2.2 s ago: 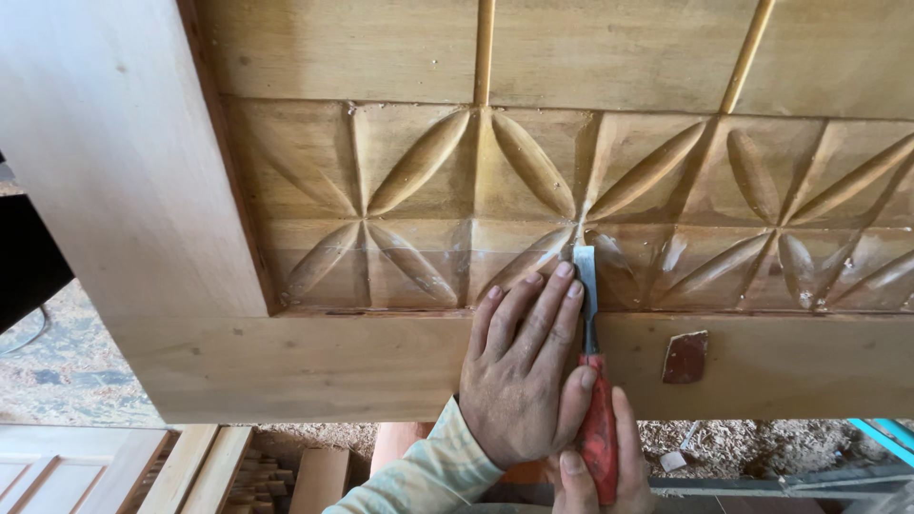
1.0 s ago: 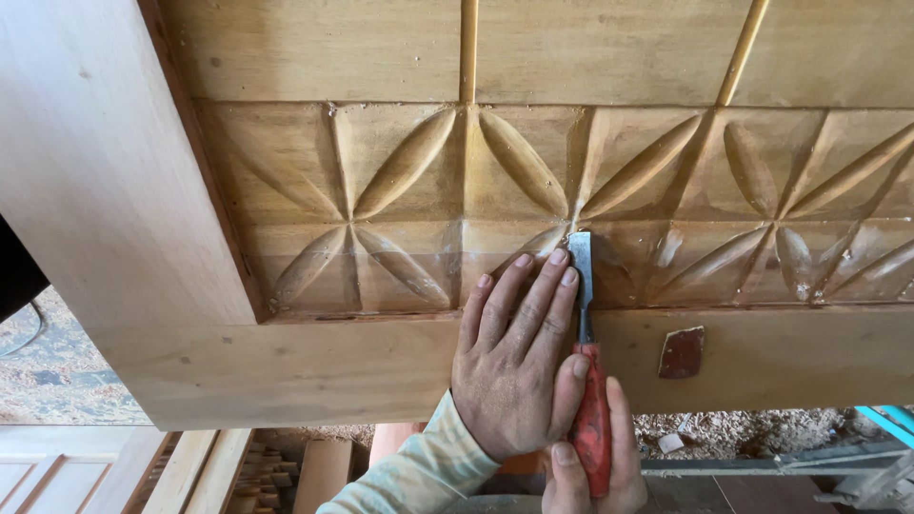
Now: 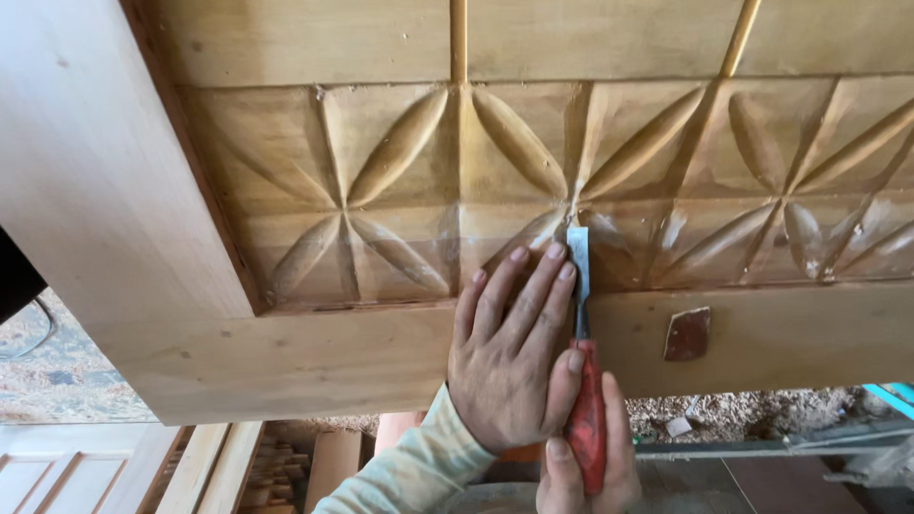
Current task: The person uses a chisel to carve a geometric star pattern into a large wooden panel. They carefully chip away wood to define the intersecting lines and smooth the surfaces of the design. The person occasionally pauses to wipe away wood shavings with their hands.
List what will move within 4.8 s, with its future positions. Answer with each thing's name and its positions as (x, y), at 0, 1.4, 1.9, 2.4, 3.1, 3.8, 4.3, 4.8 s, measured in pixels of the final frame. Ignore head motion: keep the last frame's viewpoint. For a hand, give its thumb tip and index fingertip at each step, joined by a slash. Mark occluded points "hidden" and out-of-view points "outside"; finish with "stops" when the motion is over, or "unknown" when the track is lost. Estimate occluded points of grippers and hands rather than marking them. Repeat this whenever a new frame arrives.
red-handled chisel: (586, 358) (553, 352) (554, 354) (612, 367) (709, 358) (743, 275) (667, 148) (599, 205)
left hand: (572, 354)/(560, 271) (582, 363)/(576, 295) (581, 357)/(573, 290) (617, 376)/(604, 300) (671, 385)/(655, 303) (671, 363)/(634, 277) (547, 329)/(533, 288) (552, 328)/(535, 285)
right hand: (561, 450)/(610, 384) (563, 423)/(572, 363) (562, 421)/(573, 361) (603, 419)/(638, 366) (724, 405)/(747, 359) (815, 321)/(794, 247) (869, 73)/(637, 123) (646, 231)/(598, 158)

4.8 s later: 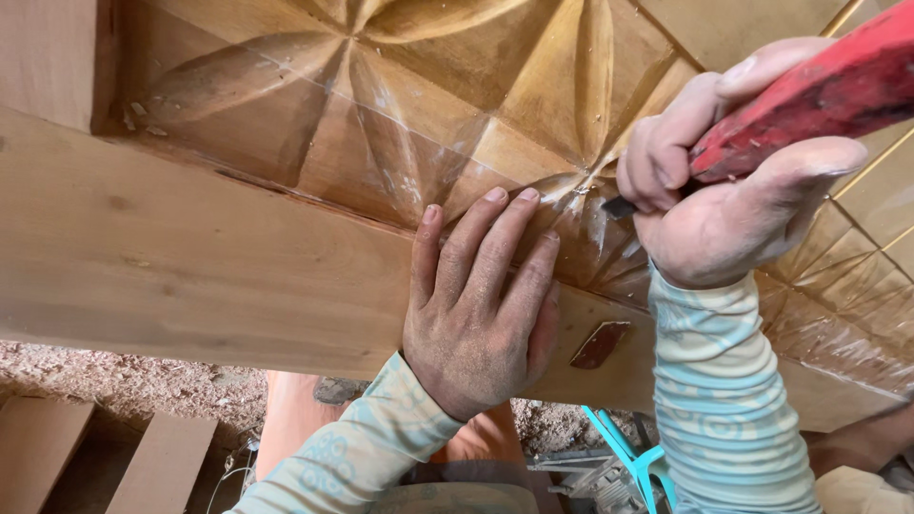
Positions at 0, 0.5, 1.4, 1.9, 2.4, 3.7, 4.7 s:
red-handled chisel: (728, 150) (722, 169) (728, 206) (734, 202) (733, 228) (840, 177) (832, 319)
left hand: (544, 288)/(544, 234) (545, 289)/(545, 235) (544, 287)/(544, 233) (542, 286)/(543, 236) (541, 284)/(542, 233) (593, 306)/(604, 225) (523, 228)/(516, 161)
right hand: (854, 176)/(713, 109) (826, 183)/(720, 130) (845, 229)/(745, 174) (840, 245)/(717, 197) (840, 258)/(702, 234) (849, 186)/(825, 190) outside/(849, 304)

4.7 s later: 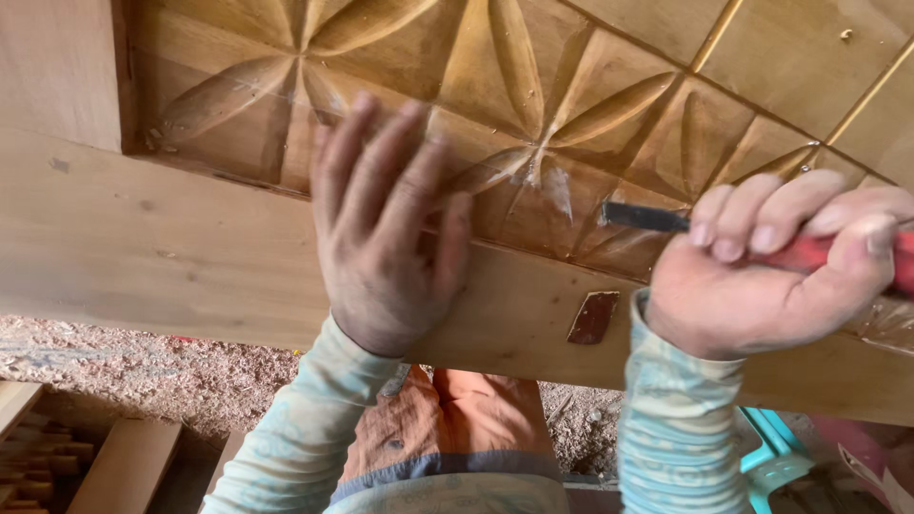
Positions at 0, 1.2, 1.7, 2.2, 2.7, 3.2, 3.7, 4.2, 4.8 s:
red-handled chisel: (793, 251) (693, 290) (730, 275) (755, 241) (722, 295) (694, 290) (754, 251) (758, 212) (706, 277)
left hand: (467, 194)/(447, 133) (444, 179)/(429, 129) (448, 181)/(431, 134) (455, 182)/(437, 134) (451, 182)/(434, 132) (447, 180)/(431, 134) (446, 176)/(432, 133) (452, 176)/(435, 133) (442, 178)/(425, 137)
right hand: (892, 245)/(812, 235) (770, 312)/(723, 264) (842, 297)/(743, 253) (864, 247)/(762, 232) (836, 358)/(728, 273) (796, 338)/(711, 253) (866, 264)/(754, 237) (864, 206)/(758, 211) (805, 335)/(705, 244)

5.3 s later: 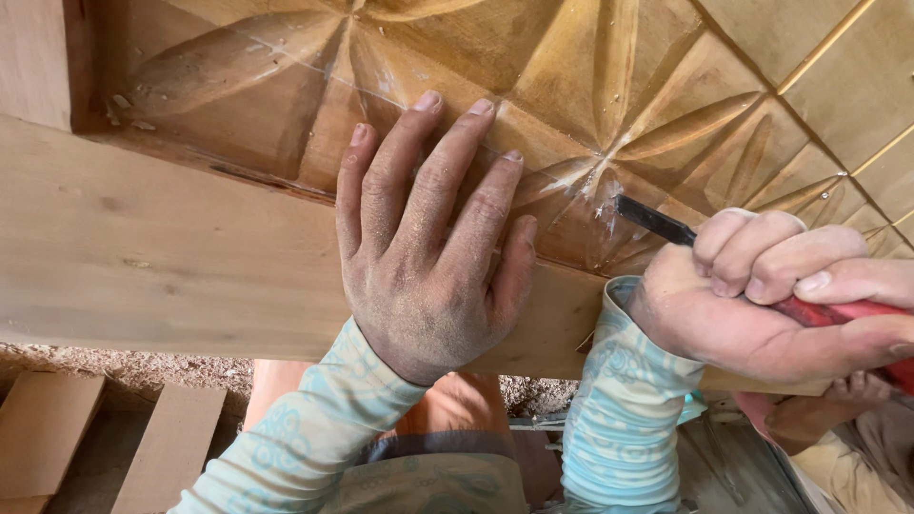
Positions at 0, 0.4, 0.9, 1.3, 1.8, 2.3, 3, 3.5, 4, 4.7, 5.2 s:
red-handled chisel: (803, 311) (814, 285) (805, 306) (778, 328) (818, 288) (820, 226) (831, 242) (810, 208) (873, 298) (823, 219) (818, 229)
left hand: (518, 213)/(507, 160) (524, 211)/(511, 159) (523, 208)/(511, 158) (520, 213)/(507, 161) (515, 210)/(506, 161) (523, 206)/(512, 158) (524, 208)/(516, 159) (520, 207)/(511, 161) (560, 307)/(548, 274) (549, 326)/(577, 262) (547, 326)/(574, 262)
right hand: outside/(791, 295) outside/(819, 266) outside/(800, 282) (885, 406)/(777, 287) outside/(802, 269) outside/(816, 220) outside/(835, 230) outside/(805, 206) outside/(869, 296) outside/(829, 215) outside/(817, 221)

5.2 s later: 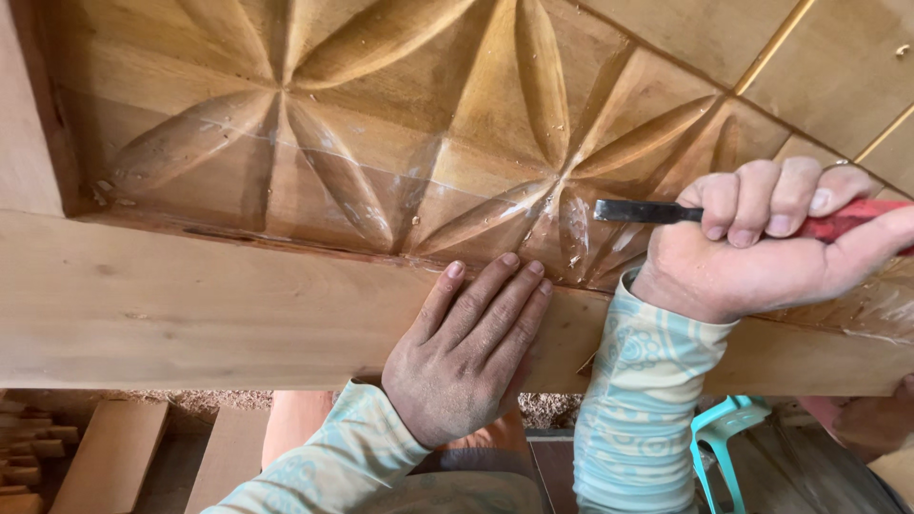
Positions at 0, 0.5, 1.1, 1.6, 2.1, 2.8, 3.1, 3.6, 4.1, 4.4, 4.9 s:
red-handled chisel: (811, 227) (803, 236) (794, 245) (795, 241) (791, 241) (828, 314) (815, 306) (817, 298) (850, 221) (841, 210) (830, 221)
left hand: (524, 346)/(543, 282) (526, 347)/(544, 283) (520, 347)/(544, 282) (521, 345)/(544, 283) (524, 344)/(546, 283) (585, 246)/(596, 200) (593, 224)/(603, 180) (551, 295)/(544, 257) (547, 291)/(538, 255) stops
right hand: outside/(806, 220) outside/(803, 228) outside/(793, 231) outside/(793, 234) (908, 261)/(789, 239) (910, 313)/(831, 312) outside/(816, 304) outside/(828, 292) outside/(862, 221) outside/(854, 204) outside/(852, 212)

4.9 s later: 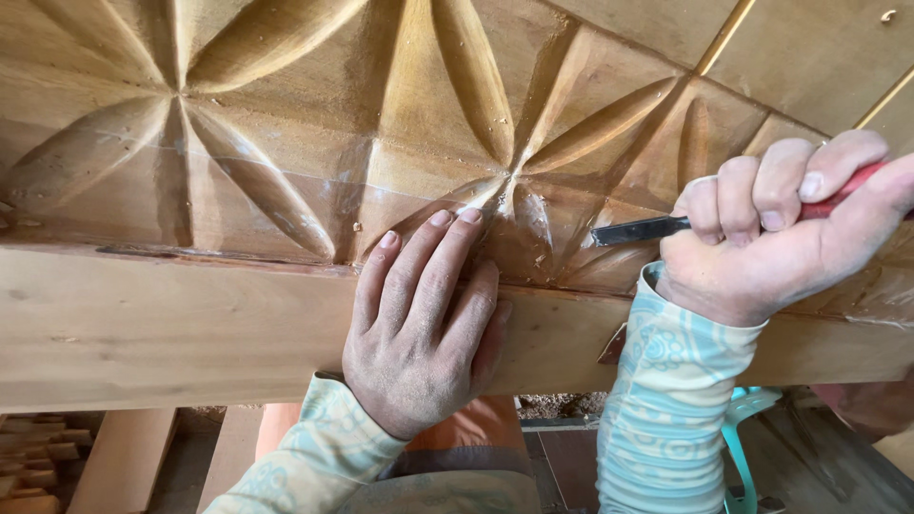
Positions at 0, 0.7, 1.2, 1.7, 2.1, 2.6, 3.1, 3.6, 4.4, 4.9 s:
red-handled chisel: (807, 208) (814, 207) (768, 217) (777, 192) (772, 184) (757, 195) (766, 191) (753, 203) (768, 195) (763, 192)
right hand: outside/(830, 198) outside/(845, 195) outside/(834, 165) outside/(798, 171) outside/(785, 166) outside/(774, 165) outside/(775, 169) (912, 204)/(759, 184) (912, 188)/(780, 163) (906, 196)/(768, 163)

